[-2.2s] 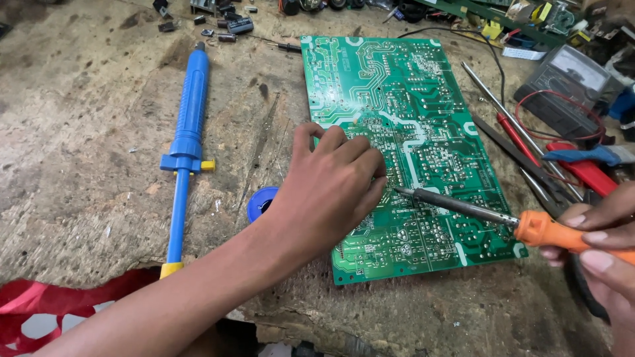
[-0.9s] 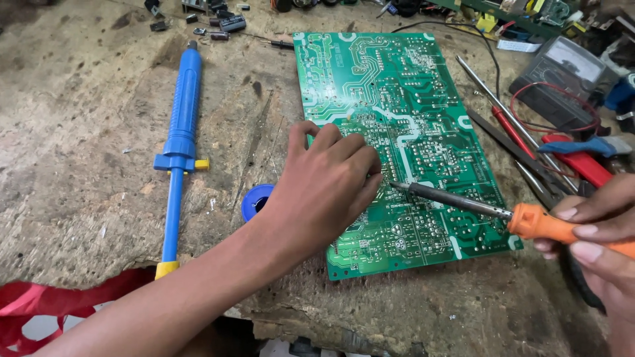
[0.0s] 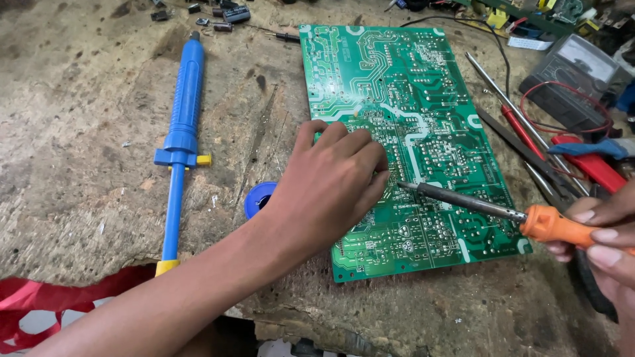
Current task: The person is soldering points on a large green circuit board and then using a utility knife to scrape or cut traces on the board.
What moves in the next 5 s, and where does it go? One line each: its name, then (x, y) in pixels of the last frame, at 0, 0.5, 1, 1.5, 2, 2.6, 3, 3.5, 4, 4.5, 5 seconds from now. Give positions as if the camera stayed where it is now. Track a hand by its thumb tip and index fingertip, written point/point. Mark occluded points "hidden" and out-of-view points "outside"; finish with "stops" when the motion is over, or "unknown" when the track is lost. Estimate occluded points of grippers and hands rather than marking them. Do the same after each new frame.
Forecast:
right hand: (594, 249)/(572, 223) (591, 250)/(568, 222) (588, 248)/(569, 215) (587, 247)/(565, 219) (589, 239)/(557, 214) stops

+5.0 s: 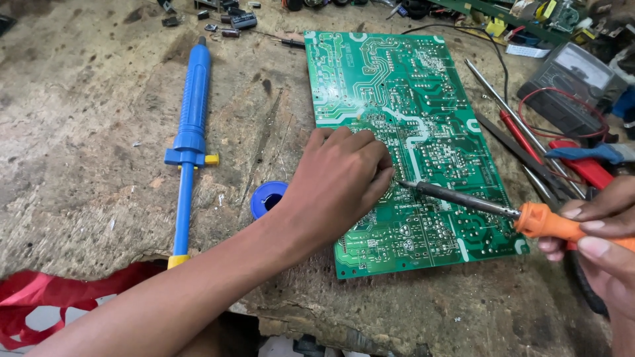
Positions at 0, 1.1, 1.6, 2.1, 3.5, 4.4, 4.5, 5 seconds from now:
orange-handled soldering iron: (525, 217) (527, 219) (526, 219) (525, 219) (568, 204) (585, 195) (587, 196) (593, 192)
right hand: (586, 242)/(559, 216) (590, 242)/(560, 227) (589, 240)/(566, 216) (588, 242)/(565, 231) (630, 223)/(589, 214) outside/(627, 204) outside/(629, 201) outside

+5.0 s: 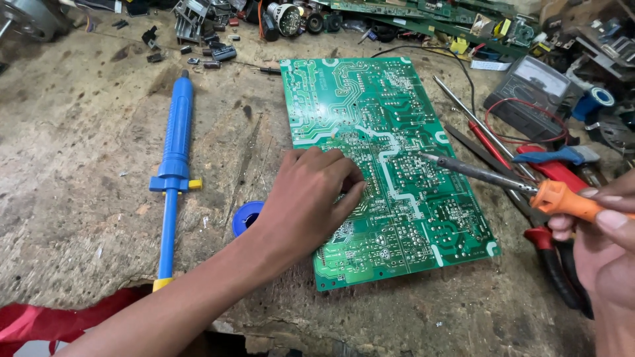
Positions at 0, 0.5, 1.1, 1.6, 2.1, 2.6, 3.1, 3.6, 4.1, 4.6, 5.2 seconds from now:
orange-handled soldering iron: (541, 193) (554, 191) (585, 169) outside outside outside outside outside outside hidden hidden
red utility knife: (557, 173) (557, 173) (557, 173) (557, 173) (557, 173) (557, 173) (574, 192) outside (539, 110) (479, 142) (480, 155)
left hand: (364, 188)/(355, 184) (354, 178)/(352, 168) (366, 202)/(356, 197) (359, 193)/(356, 188) (334, 180)/(332, 172) (331, 187)/(328, 176) (338, 206)/(334, 195) (346, 214)/(338, 200) (357, 164)/(348, 154) (366, 128)/(352, 109) (366, 127)/(356, 114)
right hand: (603, 216)/(597, 196) (611, 215)/(603, 195) outside/(608, 171) outside outside outside (583, 209)/(603, 198) outside (486, 134)/(502, 121) (454, 147)/(461, 123) (444, 175)/(448, 146)

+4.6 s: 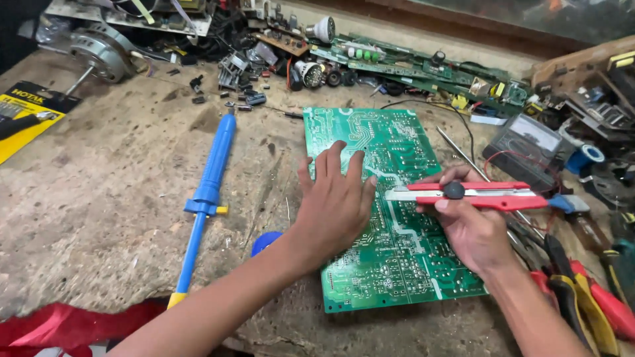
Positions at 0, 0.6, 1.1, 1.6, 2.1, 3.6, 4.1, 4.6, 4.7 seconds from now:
red utility knife: (468, 195) (472, 208) (468, 212) (471, 217) (471, 215) (468, 210) stops
left hand: (369, 179)/(358, 161) (369, 178)/(361, 165) (369, 181)/(360, 169) stops
right hand: (444, 200)/(450, 180) (435, 223)/(440, 198) (431, 223)/(437, 214) (433, 223)/(440, 216) (432, 222)/(440, 215) (430, 214)/(438, 207) stops

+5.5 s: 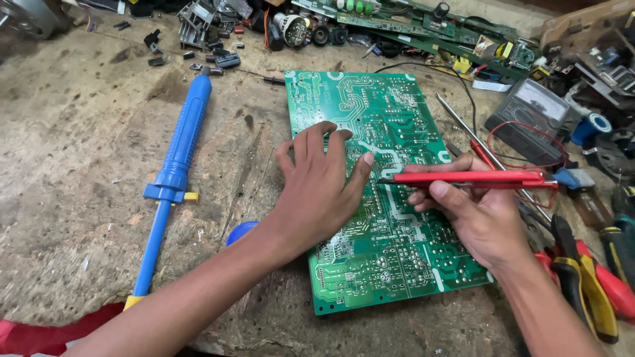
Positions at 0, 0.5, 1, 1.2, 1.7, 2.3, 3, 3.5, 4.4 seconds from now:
right hand: (434, 187)/(439, 177) (434, 184)/(438, 174) (432, 181)/(437, 173) (438, 175)/(429, 161) (435, 172)/(427, 157) (437, 177)/(429, 169) (442, 180)/(433, 175) stops

